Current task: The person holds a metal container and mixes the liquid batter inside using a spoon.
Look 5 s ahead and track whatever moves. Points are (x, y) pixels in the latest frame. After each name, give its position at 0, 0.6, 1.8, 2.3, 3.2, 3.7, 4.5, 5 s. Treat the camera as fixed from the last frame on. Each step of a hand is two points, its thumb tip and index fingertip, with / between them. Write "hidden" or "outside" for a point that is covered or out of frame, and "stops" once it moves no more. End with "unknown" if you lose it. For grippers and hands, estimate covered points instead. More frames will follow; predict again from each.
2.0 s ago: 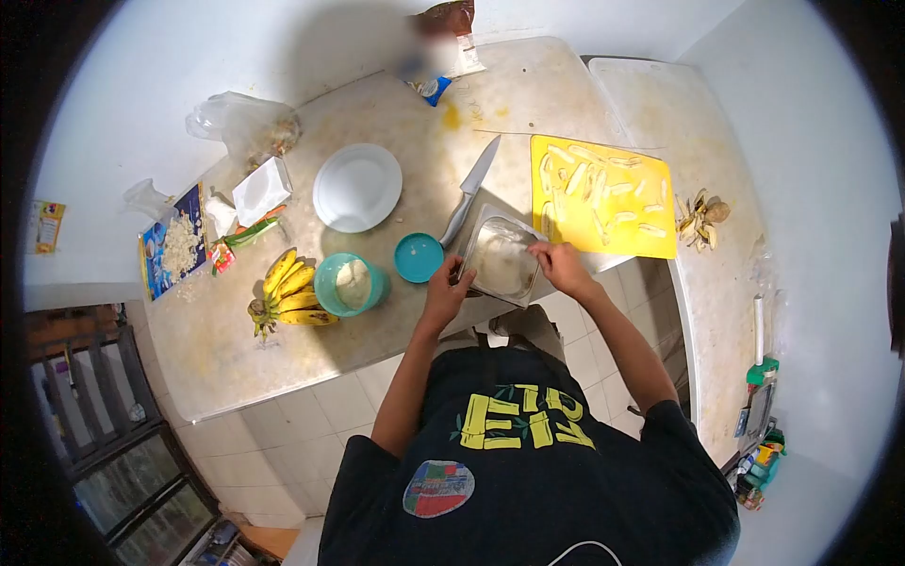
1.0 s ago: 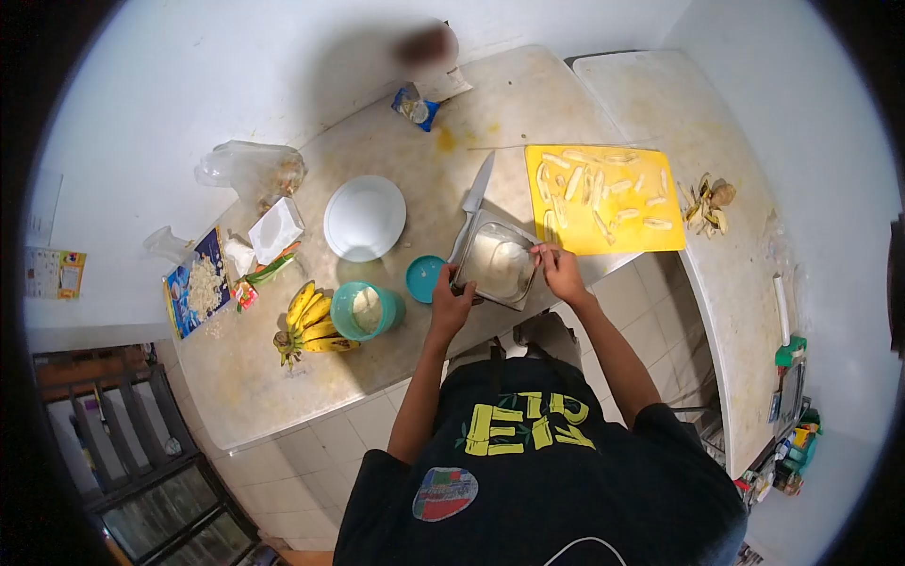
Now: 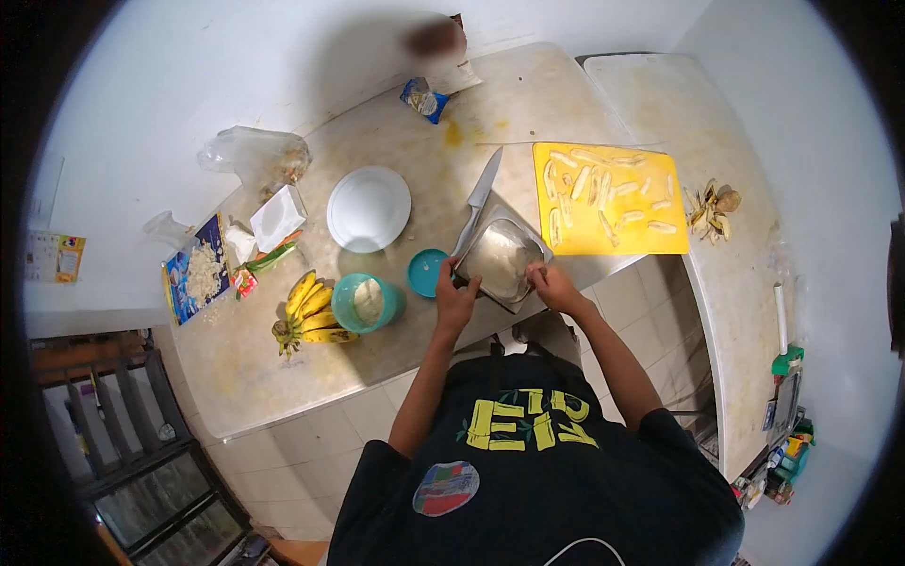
metal spoon: (519, 276) (518, 242) (499, 265) (505, 270) (485, 257) (481, 265) (518, 277) (518, 271)
right hand: (531, 266)/(533, 280) (532, 252)/(533, 257) (507, 276)/(509, 272) (514, 279)/(515, 279) (501, 275)/(490, 262) (497, 281)/(483, 269) (528, 270)/(526, 271) (530, 263)/(525, 270)

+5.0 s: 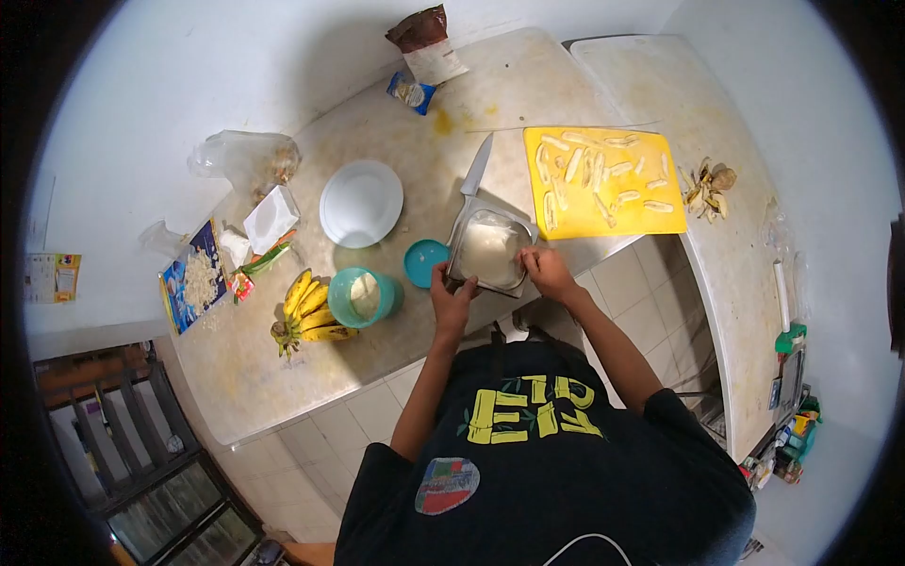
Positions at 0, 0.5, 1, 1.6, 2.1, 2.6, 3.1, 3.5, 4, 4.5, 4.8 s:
metal spoon: (515, 256) (510, 260) (524, 259) (522, 242) (520, 246) (521, 261) (520, 253) (520, 236) (495, 218) (493, 211) (518, 222)
right hand: (526, 247)/(521, 255) (525, 247)/(519, 254) (535, 251)/(542, 250) (529, 246)/(535, 246) (533, 250)/(540, 252) (529, 250)/(540, 254) (530, 246)/(535, 247) (531, 240)/(538, 240) (527, 232)/(518, 220) (532, 224)/(512, 210) (549, 238)/(533, 226)

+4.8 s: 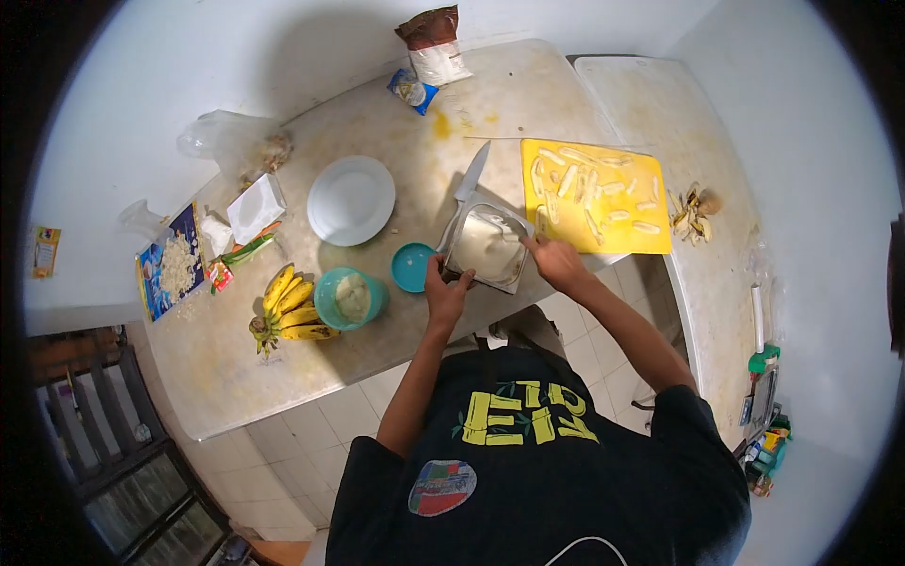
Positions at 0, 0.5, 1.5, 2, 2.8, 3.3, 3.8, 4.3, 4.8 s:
metal spoon: (512, 233) (514, 234) (512, 262) (488, 219) (491, 230) (496, 230) (479, 229) stops
right hand: (541, 252)/(526, 238) (533, 247)/(528, 241) (525, 267)/(514, 249) (509, 244)/(500, 226) (502, 235)/(508, 235) (507, 236)/(510, 236) (491, 232)/(492, 231) stops

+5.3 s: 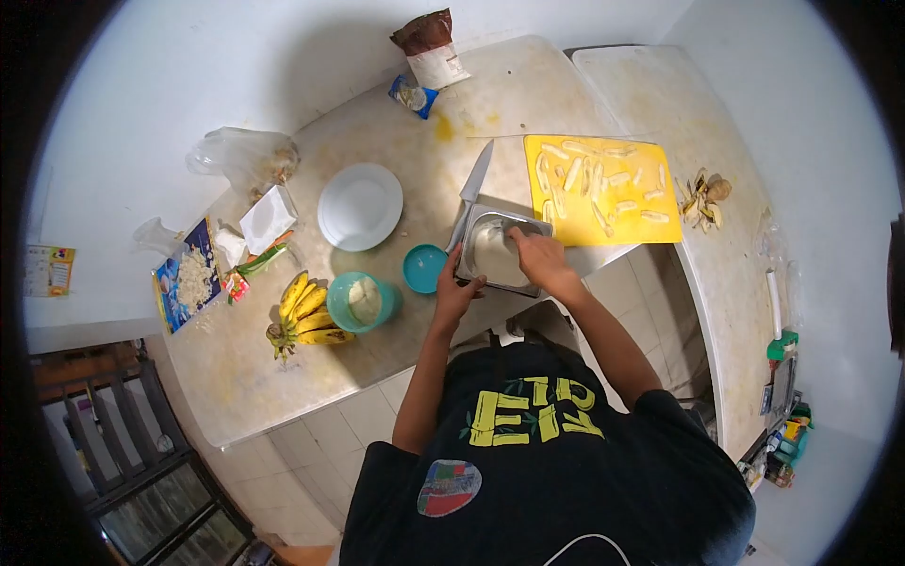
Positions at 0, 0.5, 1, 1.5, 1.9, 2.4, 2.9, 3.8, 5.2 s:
metal spoon: (506, 235) (501, 231) (514, 255) (518, 263) (527, 247) (524, 262) (525, 262) (528, 257) (521, 261)
right hand: (524, 246)/(514, 232) (521, 253)/(509, 238) (542, 257)/(529, 245) (535, 255)/(526, 250) (535, 255)/(534, 252) (533, 255)/(534, 253) (534, 250)/(534, 248) (536, 253)/(538, 251) (530, 249)/(533, 249)

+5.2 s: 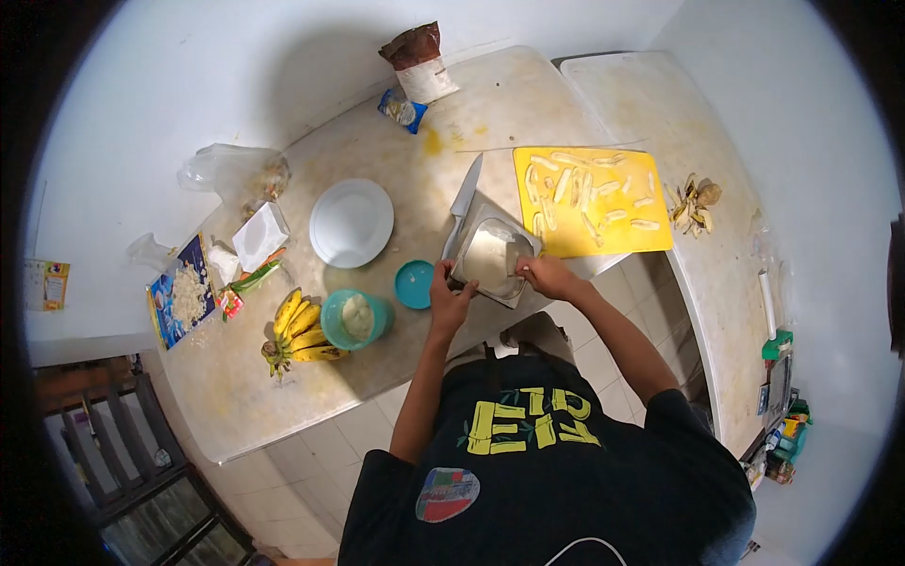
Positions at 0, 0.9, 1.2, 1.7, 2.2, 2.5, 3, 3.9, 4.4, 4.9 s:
metal spoon: (512, 275) (514, 264) (512, 262) (510, 255) (516, 245) (493, 246) (501, 243) (510, 235) (514, 270) (503, 275)
left hand: (476, 281)/(458, 265) (476, 279)/(457, 266) (478, 280)/(460, 266) (479, 281)/(460, 267) (478, 290)/(462, 282) (489, 299)/(473, 292) (497, 308)/(487, 298) (493, 309)/(483, 296) (493, 311)/(479, 295) (475, 301)/(469, 290)
right hand: (521, 263)/(523, 262) (523, 262)/(523, 261) (522, 259)/(521, 259) (522, 254)/(518, 252) (533, 260)/(527, 252) (514, 259)/(507, 251) (516, 258)/(513, 251) (525, 252)/(522, 243) (524, 275)/(522, 269) (520, 269)/(516, 268)

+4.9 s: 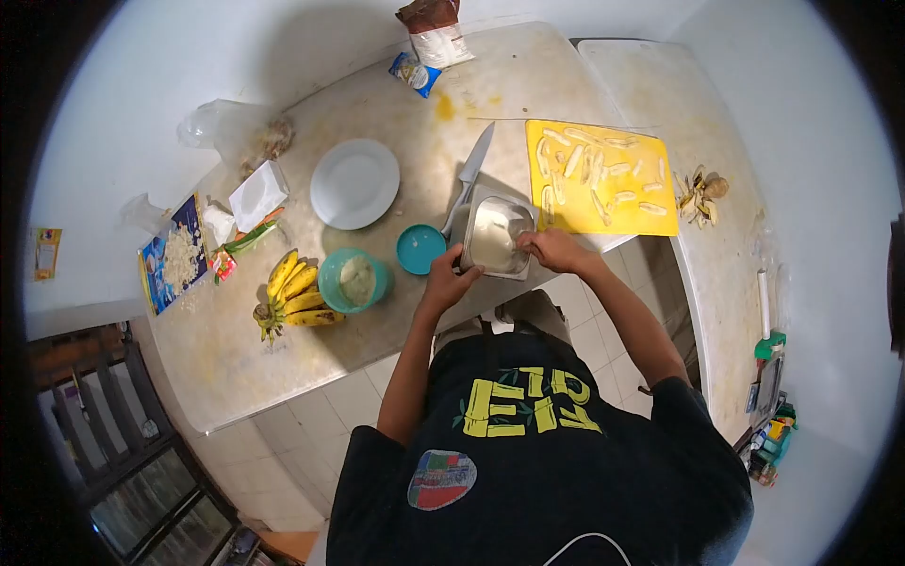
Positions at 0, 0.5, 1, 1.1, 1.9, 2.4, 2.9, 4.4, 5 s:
metal spoon: (511, 245) (514, 249) (515, 232) (514, 214) (521, 215) (528, 231) (525, 224) (529, 231) (527, 247)
left hand: (481, 269)/(475, 257) (480, 260)/(472, 251) (482, 254)/(475, 249) stops
right hand: (528, 240)/(524, 239) (529, 242)/(524, 241) (536, 235)/(528, 227) (539, 228)/(527, 216) (543, 229)/(537, 221) (541, 236)/(535, 229) (542, 236)/(538, 230) (549, 241)/(548, 241) (542, 242)/(537, 240)

